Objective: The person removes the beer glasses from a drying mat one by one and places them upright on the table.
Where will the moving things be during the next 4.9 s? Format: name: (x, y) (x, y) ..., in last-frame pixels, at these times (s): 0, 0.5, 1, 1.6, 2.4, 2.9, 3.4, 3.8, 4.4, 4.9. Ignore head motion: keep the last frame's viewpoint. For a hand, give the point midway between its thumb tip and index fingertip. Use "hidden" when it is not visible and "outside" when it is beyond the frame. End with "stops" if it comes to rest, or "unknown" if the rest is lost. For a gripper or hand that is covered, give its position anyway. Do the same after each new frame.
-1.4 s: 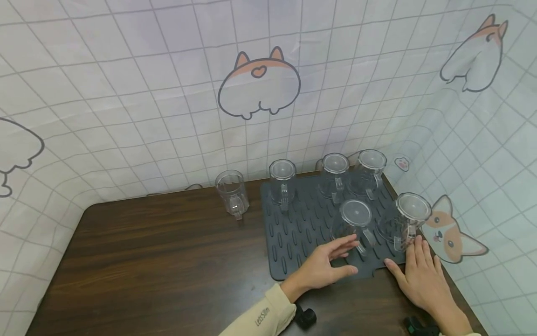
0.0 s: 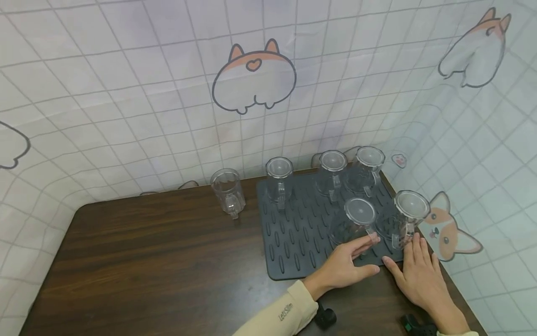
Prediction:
clear ribbed beer mug: (352, 223) (351, 223) (345, 221) (340, 217) (338, 215) (335, 215) (329, 215) (326, 213) (322, 210) (317, 208)
left hand: (371, 246) (374, 245) (365, 236) (358, 230) (344, 233) (337, 236) (333, 238) (327, 240) (322, 239) (310, 236)

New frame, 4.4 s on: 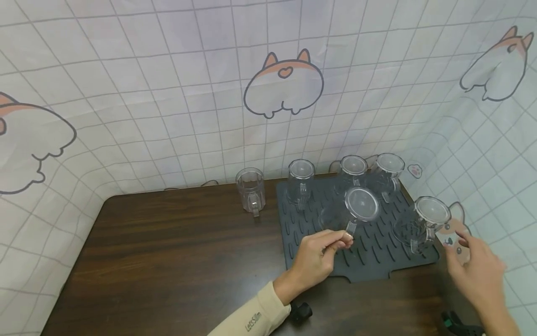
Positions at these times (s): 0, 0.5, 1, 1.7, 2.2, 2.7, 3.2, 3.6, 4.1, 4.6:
clear ribbed beer mug: (347, 210) (341, 208) (339, 211) (333, 211) (330, 213) (325, 216) (322, 218) (320, 220) stops
left hand: (346, 238) (334, 234) (328, 236) (323, 237) (324, 242) (325, 243) stops
right hand: (446, 235) (455, 218) (439, 211) (407, 209) (376, 209) (357, 208) (348, 211) (343, 213) (341, 216) (339, 217)

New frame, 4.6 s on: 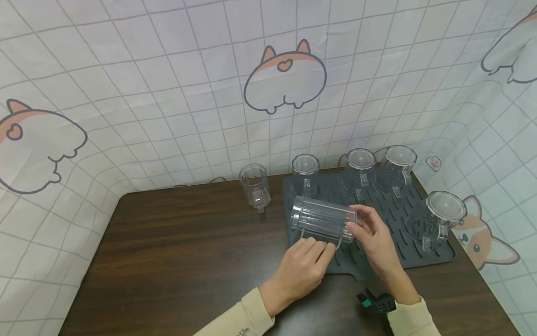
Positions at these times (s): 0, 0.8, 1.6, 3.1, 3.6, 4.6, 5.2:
clear ribbed beer mug: (324, 219) (324, 221) (322, 218) (332, 207) (329, 206) (324, 208) (322, 211)
left hand: (327, 244) (325, 246) (322, 243) (288, 218) (289, 220) (290, 222) (296, 225)
right hand: (345, 214) (344, 214) (344, 212) (355, 205) (353, 205) (347, 207) (345, 209)

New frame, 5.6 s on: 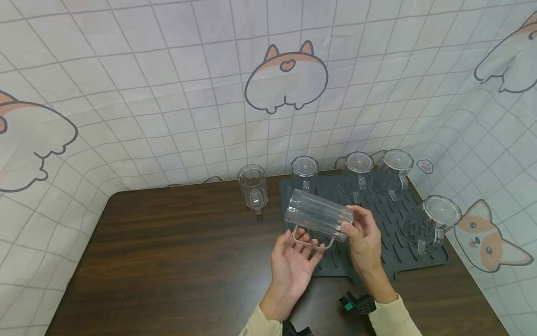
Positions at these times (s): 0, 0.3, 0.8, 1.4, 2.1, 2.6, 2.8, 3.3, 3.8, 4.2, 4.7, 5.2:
clear ribbed beer mug: (319, 216) (317, 217) (316, 217) (315, 217) (308, 214) (304, 207) (301, 203) (297, 197) (281, 182) (269, 175) (247, 168) (230, 167)
left hand: (294, 227) (293, 228) (287, 228) (287, 228) (282, 228) (277, 222) (274, 219) (270, 212) (255, 201) (245, 194) (232, 190) (220, 187)
right hand: (343, 213) (341, 215) (338, 215) (338, 215) (349, 206) (376, 198) (389, 197) (418, 195) (441, 202) (449, 209) (455, 221) (449, 234)

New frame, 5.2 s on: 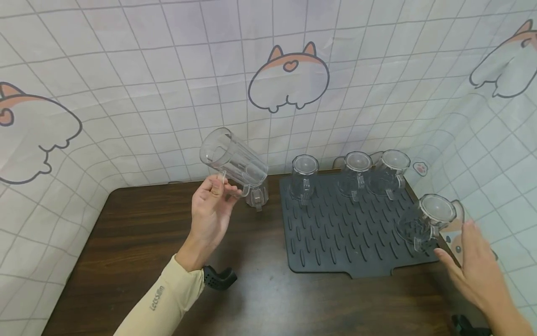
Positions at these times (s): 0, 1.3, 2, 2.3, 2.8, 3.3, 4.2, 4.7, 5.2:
clear ribbed beer mug: (234, 161) (212, 170) (213, 174) (215, 178) (219, 182) (223, 184) (226, 187) stops
left hand: (224, 181) (207, 183) (209, 186) (212, 190) (218, 192) (221, 195) (229, 198) stops
right hand: (444, 232) (423, 245) unknown

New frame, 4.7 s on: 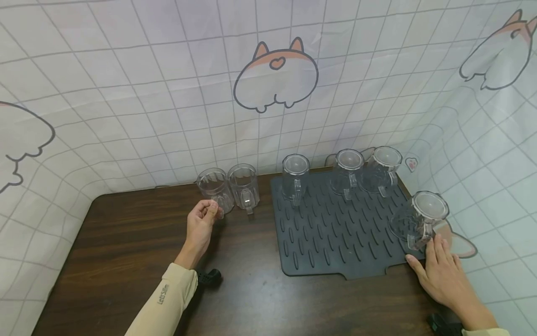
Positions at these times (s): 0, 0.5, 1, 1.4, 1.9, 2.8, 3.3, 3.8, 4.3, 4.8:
left hand: (220, 202) (220, 203) (212, 199) (210, 199) (199, 197) (207, 181) (230, 178) (257, 185) (287, 194) (310, 204)

